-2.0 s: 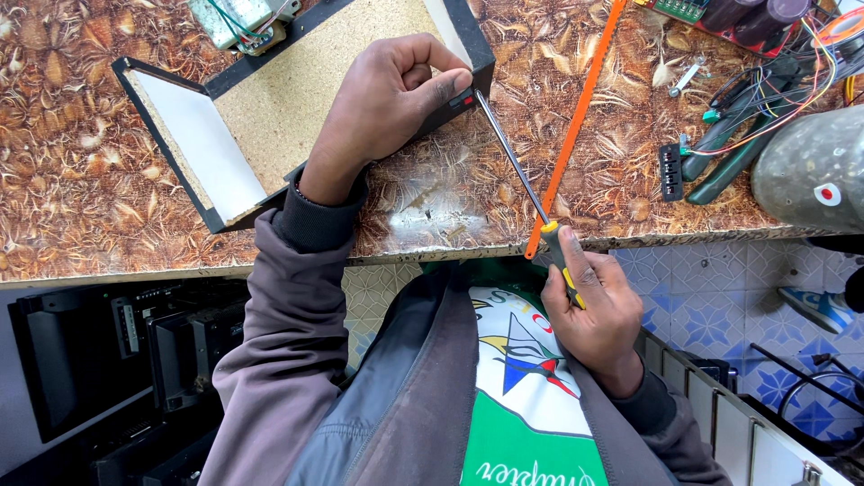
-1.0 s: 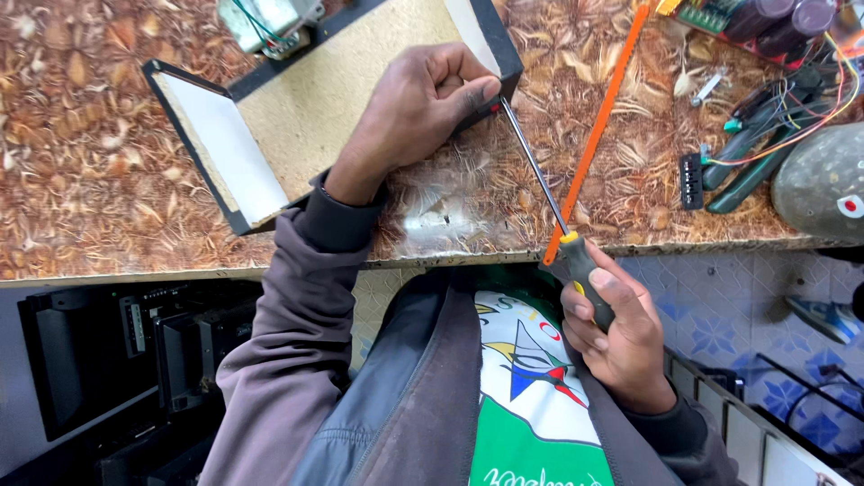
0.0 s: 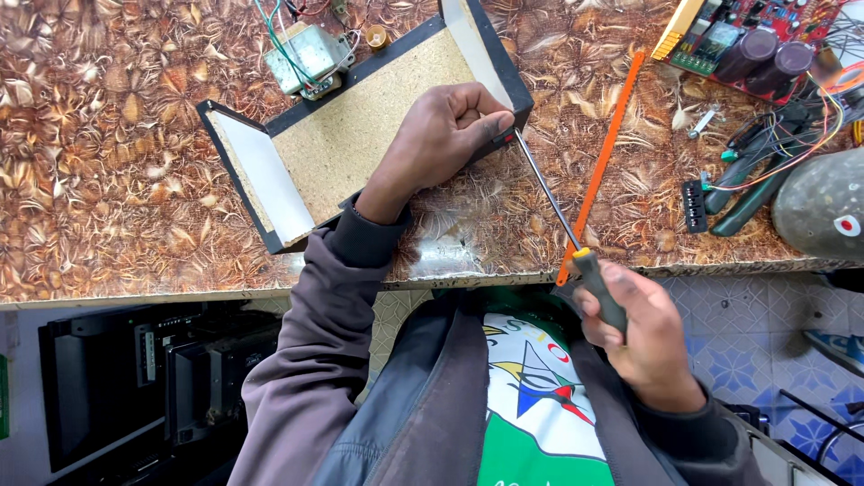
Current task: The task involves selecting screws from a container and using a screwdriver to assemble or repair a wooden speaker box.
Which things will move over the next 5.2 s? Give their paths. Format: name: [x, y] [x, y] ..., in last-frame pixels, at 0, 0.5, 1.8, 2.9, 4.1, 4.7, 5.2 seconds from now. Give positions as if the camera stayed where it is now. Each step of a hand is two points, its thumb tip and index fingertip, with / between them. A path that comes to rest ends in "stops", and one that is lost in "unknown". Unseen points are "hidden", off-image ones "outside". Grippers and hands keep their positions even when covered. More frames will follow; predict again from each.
right hand: [609, 271]/[580, 268] [585, 279]/[609, 257] [598, 270]/[579, 258] [598, 273]/[585, 264] [610, 266]/[577, 256] [605, 265]/[570, 254] [592, 272]/[612, 248]

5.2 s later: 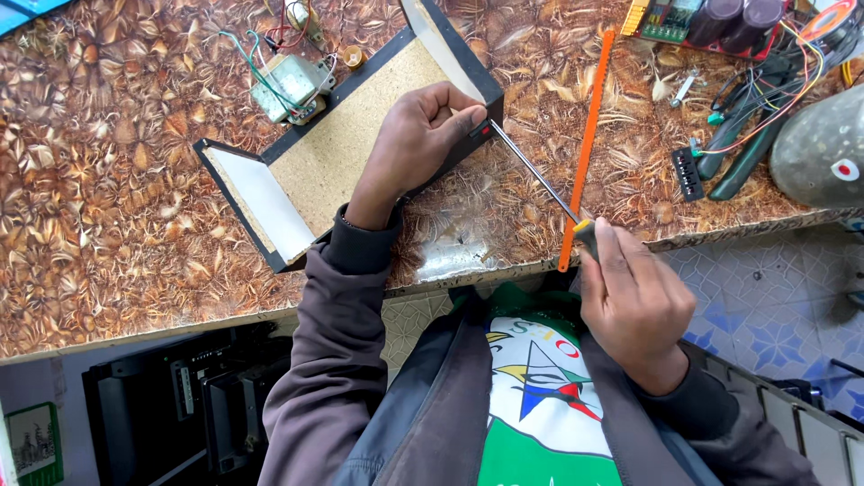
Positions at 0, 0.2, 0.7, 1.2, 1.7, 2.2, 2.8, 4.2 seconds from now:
right hand: [582, 250]/[598, 224] [596, 244]/[568, 242] [603, 240]/[574, 237] [594, 238]/[565, 249] [637, 296]/[660, 260] [659, 273]/[604, 277] [603, 266]/[584, 281] [583, 253]/[592, 221]

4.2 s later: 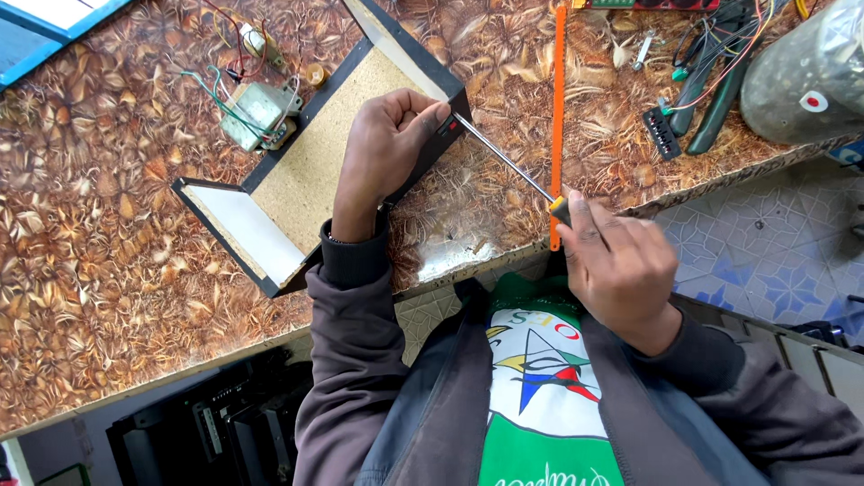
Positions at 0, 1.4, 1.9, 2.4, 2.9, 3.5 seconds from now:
screwdriver with grey and yellow handle: [551, 200] [548, 201] [543, 202] [580, 265] [597, 281] [579, 280]
small black screw: hidden hidden hidden [484, 194] [475, 219] [458, 224]
left hand: [448, 109]/[444, 117] [435, 124]/[445, 122] [421, 116]/[430, 111] [479, 255]/[475, 220] [465, 239]/[454, 189] [464, 223]/[454, 181]
right hand: [561, 228]/[564, 196] [560, 233]/[564, 200] [563, 242]/[573, 211] [608, 302]/[611, 267] [626, 311]/[627, 282] [607, 309]/[607, 280]

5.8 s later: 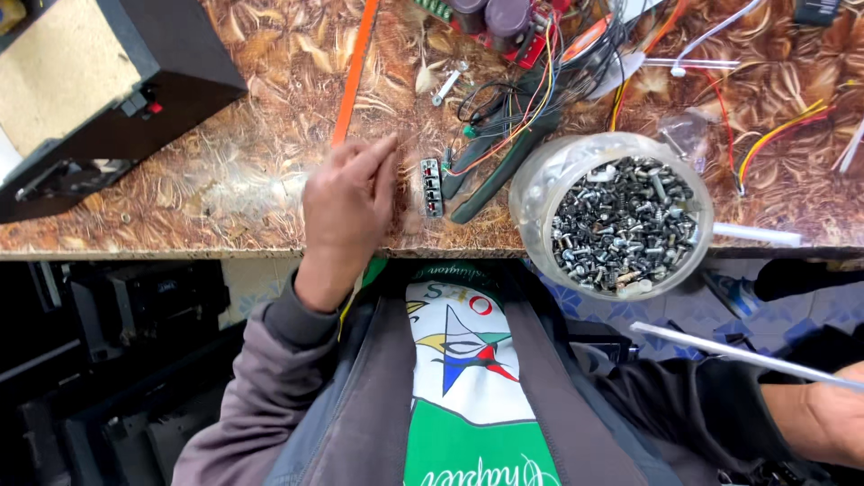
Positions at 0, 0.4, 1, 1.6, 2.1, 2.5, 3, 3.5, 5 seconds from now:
screwdriver with grey and yellow handle: hidden [819, 409] [829, 385] [809, 368] [819, 365] [825, 360] [829, 351] [833, 340] [835, 340]
left hand: [387, 153]/[393, 135] [386, 135]/[389, 120] [488, 252]/[503, 224] [583, 330]/[569, 245] [586, 295]/[551, 203] [568, 315]/[555, 233] [563, 307]/[551, 227] [574, 301]/[549, 201] [558, 327]/[558, 214]

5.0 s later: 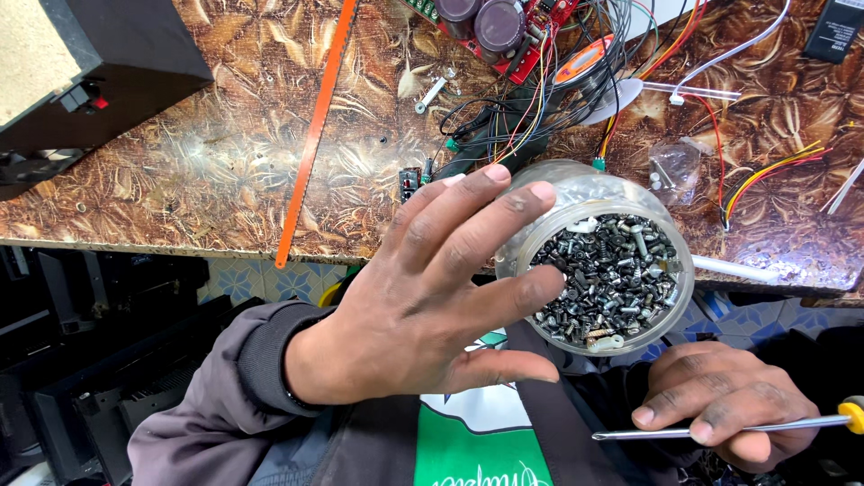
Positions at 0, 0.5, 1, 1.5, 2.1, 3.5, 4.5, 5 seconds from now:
screwdriver with grey and yellow handle: [834, 420] [832, 414] [828, 412] [824, 406] [829, 408] [863, 400] outside outside
left hand: [552, 389]/[564, 271] [533, 410]/[539, 314] [546, 389]/[564, 282] [539, 385]/[534, 295] [558, 385]/[548, 289] [561, 369]/[574, 263] [606, 280]/[621, 271] [572, 318]/[588, 307]
right hand: [750, 443]/[694, 432] [757, 438]/[699, 427] [753, 437]/[696, 426] [749, 432]/[692, 420] [751, 427]/[693, 416] [815, 374]/[755, 320] outside/[795, 349] outside/[790, 352]

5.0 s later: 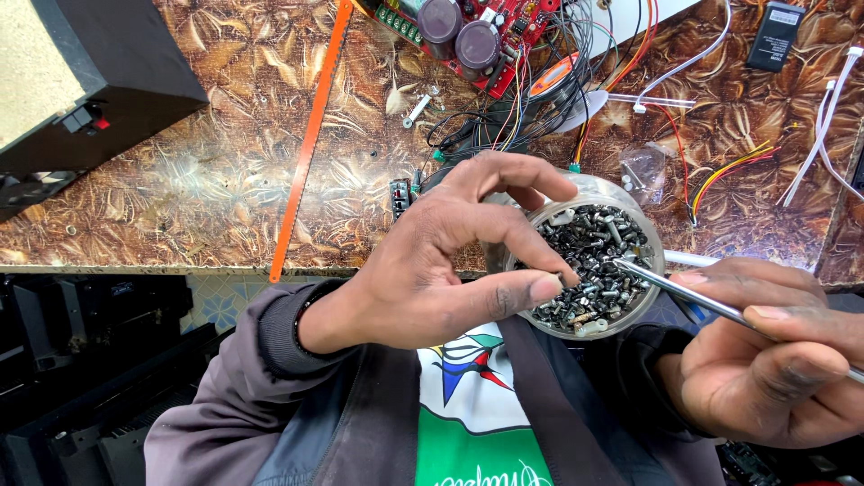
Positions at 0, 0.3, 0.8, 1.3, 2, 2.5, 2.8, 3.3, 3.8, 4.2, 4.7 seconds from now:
screwdriver with grey and yellow handle: [830, 362] [831, 371] [857, 396] [840, 421] [826, 426] [825, 443] [821, 448] outside outside [136, 428] [182, 345]
small dark metal screw: hidden hidden hidden hidden hidden hidden [569, 338] [515, 352] [246, 349] [142, 265] [54, 226]
left hand: [554, 287]/[568, 279] [576, 296]/[566, 309] [593, 288]/[587, 301] [581, 278]/[576, 292] [566, 275]/[547, 298] [562, 305]/[548, 319] [565, 330]/[556, 318] [470, 366]/[543, 320] [216, 351]/[273, 337] [126, 248]/[148, 253] [39, 246]/[100, 228]
right hand: [832, 368]/[748, 317] [807, 367]/[732, 323] [842, 387]/[765, 346] [802, 412]/[740, 364] [771, 413]/[715, 351] [750, 421]/[706, 359] [765, 436]/[709, 382] outside/[669, 423] outside/[310, 443] [115, 376]/[101, 343] [172, 394]/[205, 340]

